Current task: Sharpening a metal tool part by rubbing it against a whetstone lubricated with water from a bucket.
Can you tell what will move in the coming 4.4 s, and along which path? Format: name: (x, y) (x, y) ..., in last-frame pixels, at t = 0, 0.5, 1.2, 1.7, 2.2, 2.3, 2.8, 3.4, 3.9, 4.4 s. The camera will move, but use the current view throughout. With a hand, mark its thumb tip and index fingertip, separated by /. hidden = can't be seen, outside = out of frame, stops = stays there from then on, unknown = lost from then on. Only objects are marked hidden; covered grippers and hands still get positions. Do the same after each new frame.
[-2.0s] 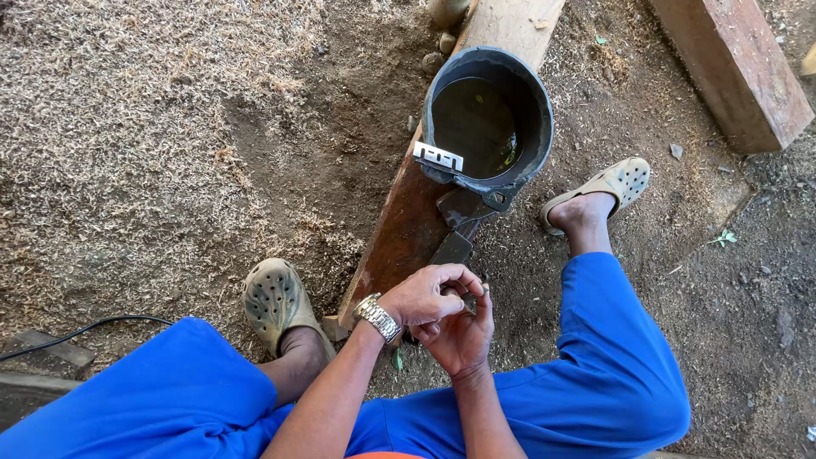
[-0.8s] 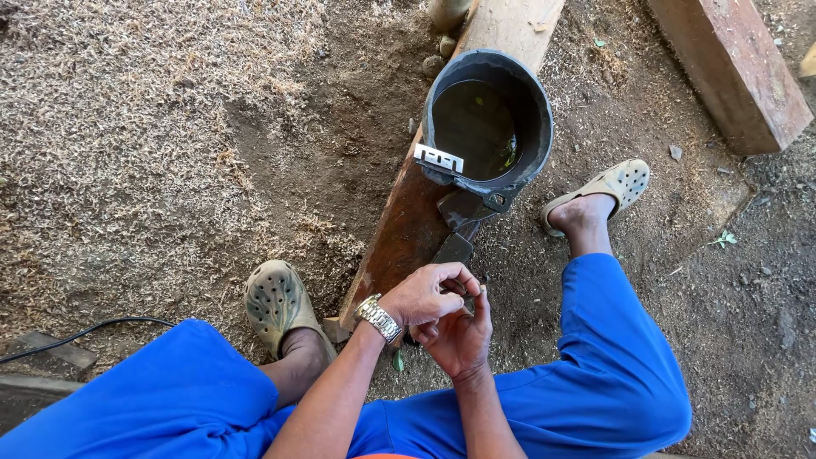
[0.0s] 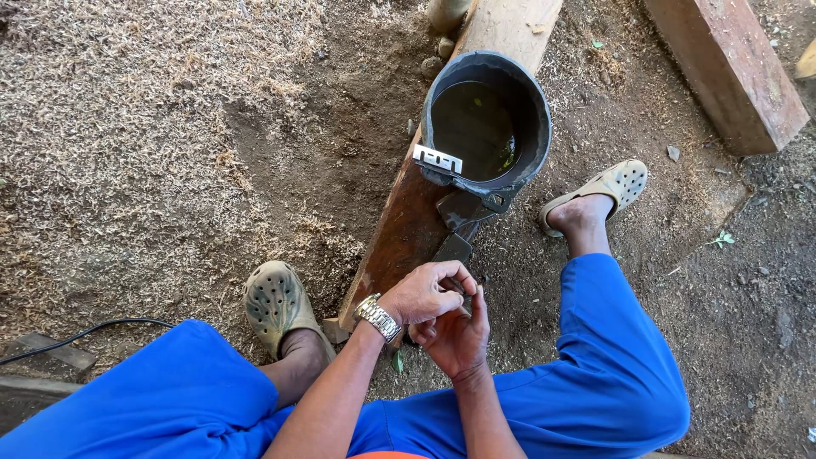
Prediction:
left hand: (459, 301)/(470, 292) (460, 298)/(466, 293) (463, 295)/(466, 293) (463, 293)/(466, 286) (456, 280)/(470, 274) (451, 280)/(465, 274) (444, 275)/(452, 273) (446, 274)/(448, 271) (452, 290)/(451, 286) (447, 290)/(450, 286)
right hand: (483, 285)/(433, 288) (480, 285)/(432, 293) (479, 286)/(431, 293) (481, 286)/(434, 295) (450, 297)/(440, 294) (447, 298)/(440, 288) (446, 298)/(444, 304) (452, 297)/(448, 300) (456, 300)/(453, 306) (449, 320)/(474, 272)

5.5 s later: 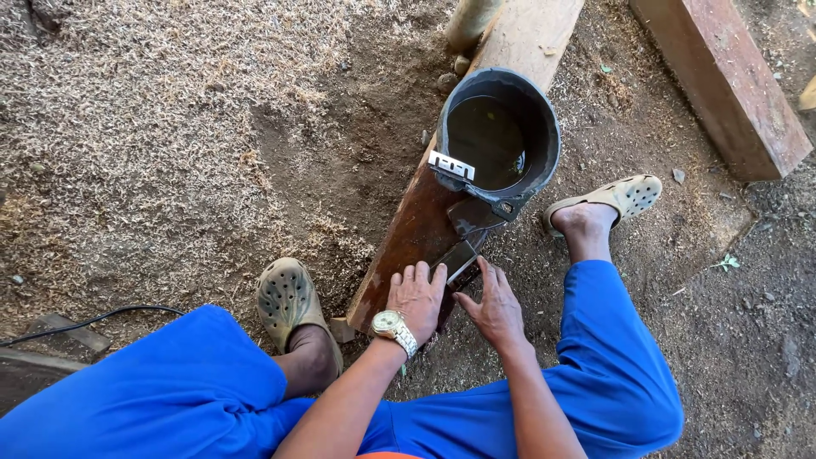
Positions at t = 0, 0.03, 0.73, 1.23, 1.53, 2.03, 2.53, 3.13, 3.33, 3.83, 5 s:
metal planer blade in black holder: (462, 274) (462, 274) (440, 294) (435, 303) (473, 270) (460, 281) (444, 299) (443, 297) (457, 282) (433, 301) (468, 275)
left hand: (431, 291)/(438, 265) (431, 291)/(438, 265) (466, 205)/(465, 192) (354, 244)/(358, 235) (345, 260)/(346, 244) (357, 262)/(366, 240) (362, 256)/(368, 230) (359, 261)/(362, 233) (359, 259)/(365, 235) stops
right hand: (456, 296)/(484, 255) (456, 296)/(483, 255) (429, 317)/(455, 276) (426, 329)/(449, 286) (461, 290)/(492, 257) (450, 303)/(478, 268) (433, 325)/(455, 284) (425, 327)/(451, 281) (448, 304)/(477, 269) (429, 321)/(454, 277) (451, 303)/(476, 268)

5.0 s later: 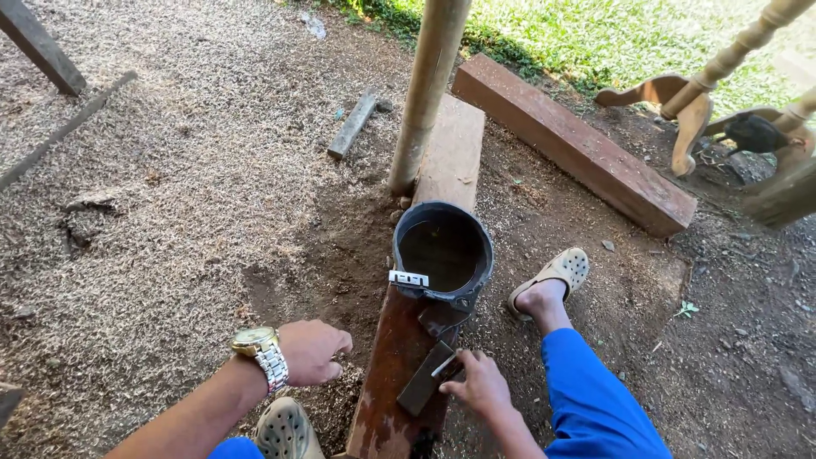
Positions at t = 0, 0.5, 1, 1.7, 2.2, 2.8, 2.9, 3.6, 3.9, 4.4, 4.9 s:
metal planer blade in black holder: (447, 367) (452, 365) (446, 365) (430, 400) (433, 389) (437, 375) (415, 410) (447, 361) (425, 396) (444, 368) (458, 360)
left hand: (337, 369)/(342, 349) (339, 371)/(347, 348) (341, 368)/(346, 345) (260, 326)/(255, 312) (204, 298)/(196, 301) (215, 308)/(216, 305) (219, 309)/(217, 306) (236, 320)/(235, 313) (244, 318)/(246, 309) (262, 324)/(263, 310) (271, 331)/(272, 311)
right hand: (438, 400)/(453, 359) (443, 391)/(460, 355) (441, 395)/(457, 360) (427, 424)/(441, 379) unknown

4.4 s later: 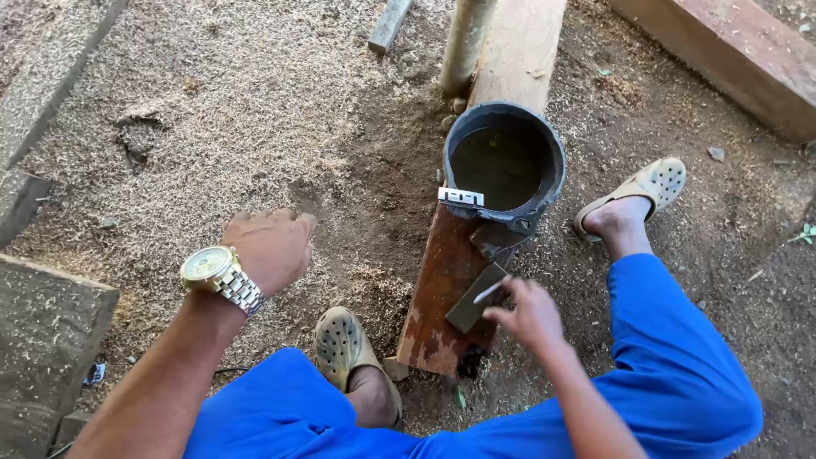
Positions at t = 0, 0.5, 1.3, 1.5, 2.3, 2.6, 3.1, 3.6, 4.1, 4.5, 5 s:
metal planer blade in black holder: (493, 293) (509, 286) (497, 292) (469, 332) (493, 302) (498, 295) (505, 291) (499, 294) (484, 312) (494, 297) (479, 317)
left hand: (301, 248)/(302, 232) (311, 255)/(312, 233) (320, 257)/(320, 234) (322, 258)/(322, 234) (326, 262)/(329, 236) (333, 264)/(334, 238) stops
right hand: (483, 325)/(500, 288) (495, 311)/(517, 279) (487, 327)/(502, 290) (471, 349)/(485, 310) (489, 324)/(508, 291) (488, 326)/(505, 289) (496, 315)/(515, 281) (493, 317)/(513, 284) (482, 330)/(503, 295) (490, 318)/(510, 286) (478, 339)/(493, 300)

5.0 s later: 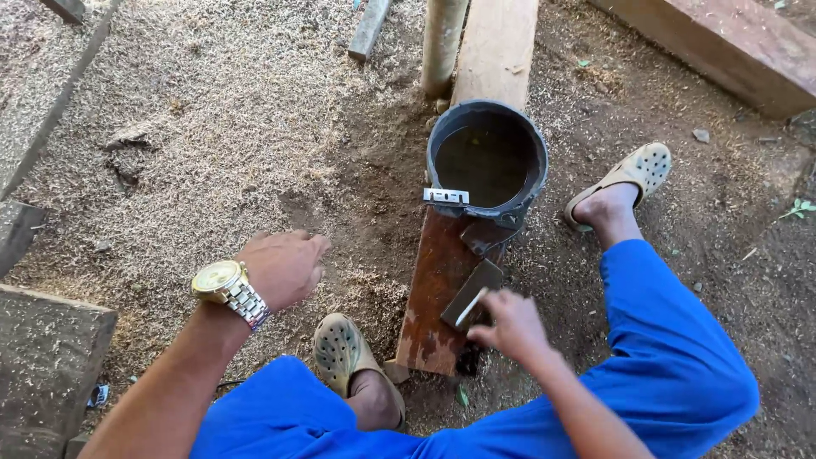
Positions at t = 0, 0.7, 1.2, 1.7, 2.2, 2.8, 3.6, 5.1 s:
metal planer blade in black holder: (473, 310) (490, 286) (497, 278) (514, 272) (504, 315) (468, 316) (459, 305) (460, 312)
left hand: (320, 272)/(321, 247) (327, 275)/(327, 251) (327, 273)/(325, 252) (329, 276)/(326, 259) (416, 292)/(427, 279) (467, 320)/(462, 316) (454, 305)/(463, 305) (457, 296)/(467, 296)
right hand: (473, 331)/(486, 291) (480, 316)/(497, 279) (487, 306)/(505, 270) (506, 291)/(532, 261) (538, 313)/(494, 326) (493, 312)/(453, 323) (439, 337)/(485, 285) (448, 342)/(494, 288)

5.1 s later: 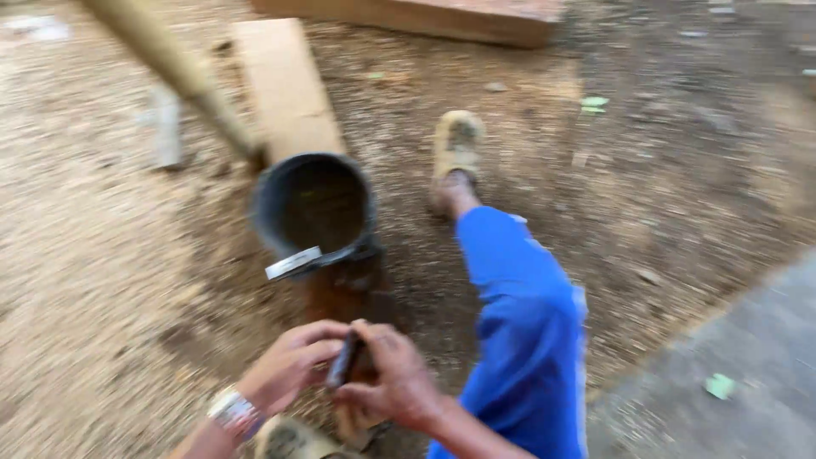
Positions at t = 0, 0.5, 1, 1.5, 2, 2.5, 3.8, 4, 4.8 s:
metal planer blade in black holder: (343, 358) (353, 358) (357, 360) (361, 357) (361, 355) (417, 295) (542, 232) stops
dark rectangular whetstone: (380, 310) (380, 310) (380, 310) (380, 310) (380, 310) (380, 310) (317, 304) (309, 325) (314, 300)
broken dark whetstone slab: (357, 274) (357, 274) (357, 274) (357, 274) (357, 274) (357, 274) (357, 274) (365, 286) (375, 318)
left hand: (337, 344)/(351, 336) (345, 346)/(357, 340) (350, 349)/(361, 343) (347, 361)/(367, 340) (347, 357)/(361, 342) (347, 357)/(347, 335) (341, 322)/(312, 304) (372, 303)/(344, 285) (330, 309)/(299, 298)
right hand: (340, 395)/(356, 321) (349, 400)/(363, 322) (349, 398)/(369, 329) (352, 393)/(374, 329) (353, 391)/(376, 328) (424, 301)/(417, 288) (586, 255)/(503, 236) (596, 260)/(512, 237) (586, 258)/(508, 235)

